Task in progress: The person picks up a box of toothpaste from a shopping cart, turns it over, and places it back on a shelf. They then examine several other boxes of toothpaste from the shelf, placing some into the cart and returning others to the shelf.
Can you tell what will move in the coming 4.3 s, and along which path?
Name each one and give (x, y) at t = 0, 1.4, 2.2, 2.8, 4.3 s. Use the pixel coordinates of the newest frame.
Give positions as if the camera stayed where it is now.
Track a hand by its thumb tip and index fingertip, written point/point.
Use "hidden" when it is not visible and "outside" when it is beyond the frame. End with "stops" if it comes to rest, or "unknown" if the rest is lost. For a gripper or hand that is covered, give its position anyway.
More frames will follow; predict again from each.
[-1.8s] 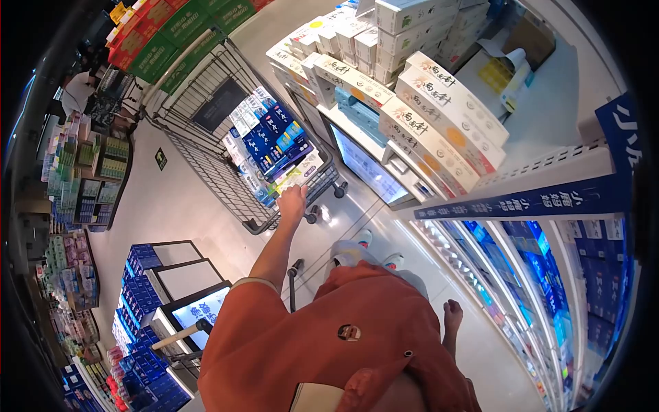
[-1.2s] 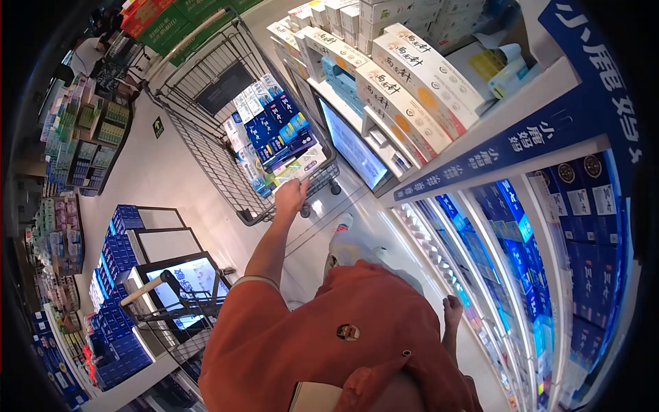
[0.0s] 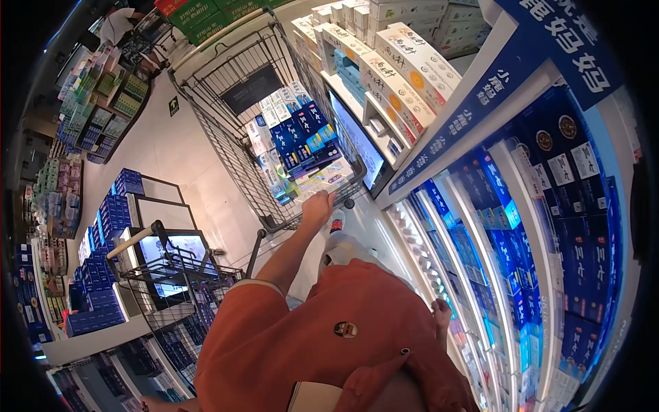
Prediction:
metal shopping cart: (268, 130) (277, 156) (299, 143) (297, 155) (282, 149)
blue toothpaste box: (285, 147) (285, 147) (285, 147) (285, 147) (295, 162)
left hand: (334, 194)/(325, 200) (348, 233)/(339, 228) (348, 235)/(346, 229) (344, 233)/(337, 226) (305, 167)/(296, 171)
right hand: (434, 303)/(436, 301) (435, 292)/(438, 288) (409, 312)/(413, 310) (419, 342)/(420, 340) (421, 315)/(425, 315)

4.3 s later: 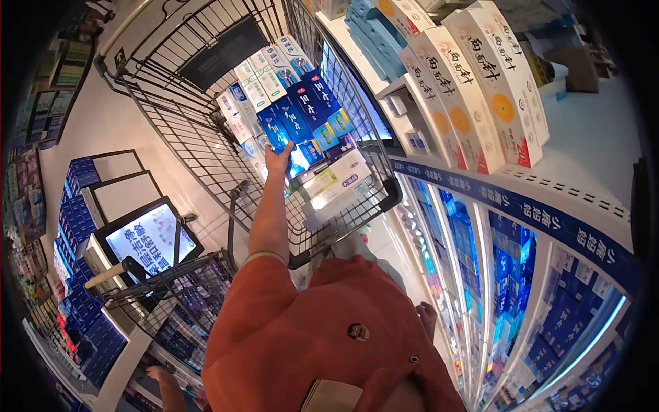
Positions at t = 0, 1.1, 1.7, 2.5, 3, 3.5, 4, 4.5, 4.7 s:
blue toothpaste box: (281, 140) (277, 163) (469, 326) (484, 328) (481, 333) (482, 332) (479, 334) (481, 330) (487, 325)
left hand: (292, 142)/(279, 144) (279, 170)/(272, 167) (468, 332)/(471, 322) (480, 313)/(479, 304) (484, 316)/(483, 308) (480, 322)/(485, 305) (472, 323)/(482, 306) (476, 320)/(484, 303) (484, 311)/(486, 304)
right hand: (419, 307)/(421, 302) (415, 300)/(417, 294) (467, 341)/(480, 320) (485, 345)/(485, 334) (483, 344)/(485, 336) (478, 348)/(481, 333) (480, 348)/(482, 336) (474, 346)/(486, 332) (477, 341)/(491, 332)

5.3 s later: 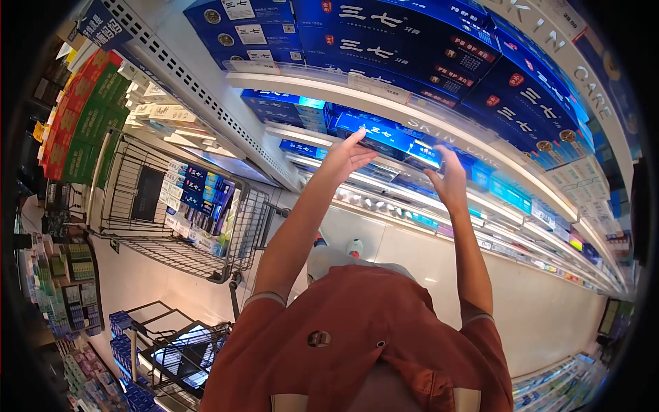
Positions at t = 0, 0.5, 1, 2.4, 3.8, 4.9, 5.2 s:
blue toothpaste box: (389, 140) (383, 135) (380, 130) (376, 129) hidden hidden hidden
left hand: (363, 130)/(369, 140) (356, 124)/(356, 141) (352, 119)/(352, 138) (350, 126)/(354, 143) (295, 152)/(294, 149) (299, 162)/(299, 160) (302, 171)/(302, 169)
right hand: (427, 170)/(437, 147) (420, 159)/(428, 138) (417, 153)/(424, 138) (418, 154)/(429, 139) (312, 124)/(318, 95) (312, 124)/(319, 91) (313, 119)/(322, 89)

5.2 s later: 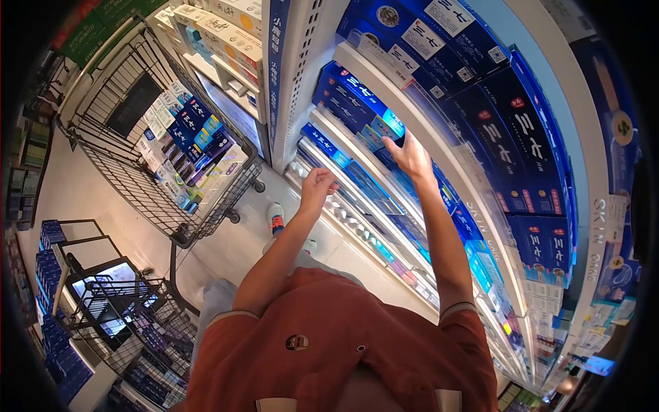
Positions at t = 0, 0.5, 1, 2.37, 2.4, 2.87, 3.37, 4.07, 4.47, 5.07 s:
blue toothpaste box: (184, 141) (184, 141) (184, 141) (184, 140) (183, 140) (183, 142) (178, 138) (169, 155) (201, 182) (427, 239)
left hand: (331, 176)/(330, 171) (328, 177)/(327, 173) (327, 179)/(325, 174) (192, 140)/(184, 149) (192, 140)/(184, 150) (193, 147)/(182, 153) (193, 148)/(173, 142) (174, 155)/(157, 158) (215, 202)/(180, 185) (422, 265)/(418, 224)
right hand: (384, 140)/(405, 117) (384, 144)/(402, 120) (384, 143)/(399, 121) (341, 249)/(350, 241) (341, 250)/(350, 241) (338, 247)/(346, 240) (339, 252)/(347, 245) (358, 261)/(363, 253) (373, 269)/(375, 249) (413, 280)/(436, 262)

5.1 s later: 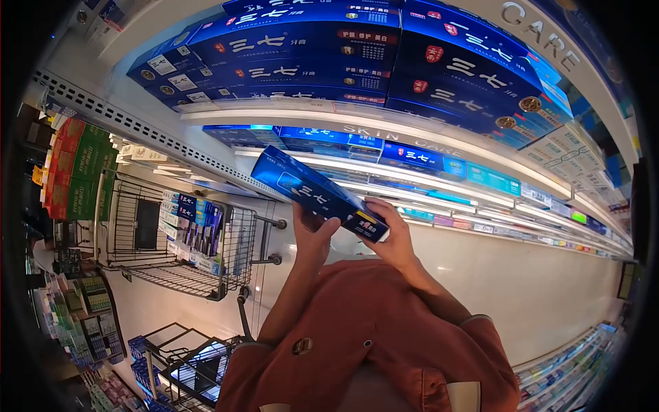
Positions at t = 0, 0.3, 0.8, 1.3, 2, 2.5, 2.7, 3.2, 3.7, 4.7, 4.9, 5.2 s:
blue toothpaste box: (319, 194) (360, 194) (387, 199) (394, 203) (391, 218) (387, 220) (388, 217) (382, 211) (376, 197) (352, 143) (349, 141) (347, 139)
left hand: (336, 219)/(310, 186) (324, 191)/(317, 170) (329, 192)/(335, 185) (333, 201)/(341, 197) (331, 204)/(338, 188) (325, 217)/(337, 200) (315, 211)/(334, 197) (328, 210)/(327, 188) (320, 196)/(317, 173) (315, 140)/(308, 127) (313, 139)/(307, 127) (309, 138)/(301, 126)
right hand: (361, 236)/(367, 206) (399, 237)/(408, 208) (445, 214)/(438, 203) (446, 222)/(446, 201) (448, 225)/(447, 205) (439, 236)/(437, 209) (449, 231)/(439, 208) (433, 229)/(438, 199) (423, 221)/(428, 193) (407, 162)/(415, 150) (404, 160)/(413, 152) (398, 156)/(409, 151)

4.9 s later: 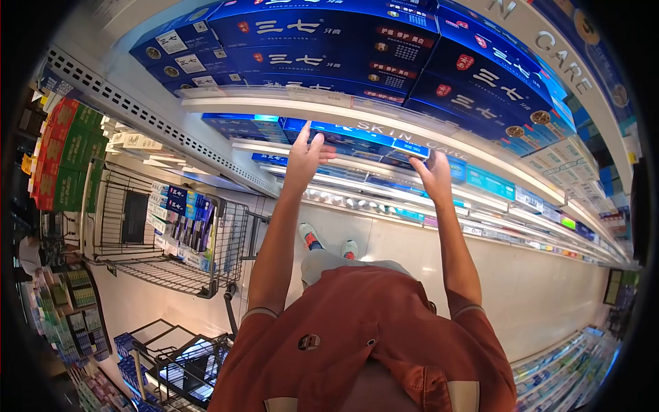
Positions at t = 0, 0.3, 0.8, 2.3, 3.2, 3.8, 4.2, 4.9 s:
blue toothpaste box: (356, 138) (355, 136) (350, 131) (345, 130) (345, 129) (344, 129) (343, 128) (329, 131)
left hand: (320, 134)/(313, 122) (317, 133)/(308, 120) (315, 136)/(293, 118) (328, 146)/(315, 121) (326, 144)/(315, 122) (327, 143)/(317, 122) (319, 159)/(304, 131) (258, 231)/(243, 213)
right hand: (409, 160)/(418, 153) (404, 156)/(414, 152) (395, 150)/(405, 144) (382, 152)/(394, 140) (379, 151)/(395, 142) (380, 150)/(394, 140) (384, 152)/(395, 141) (388, 229)/(390, 214)

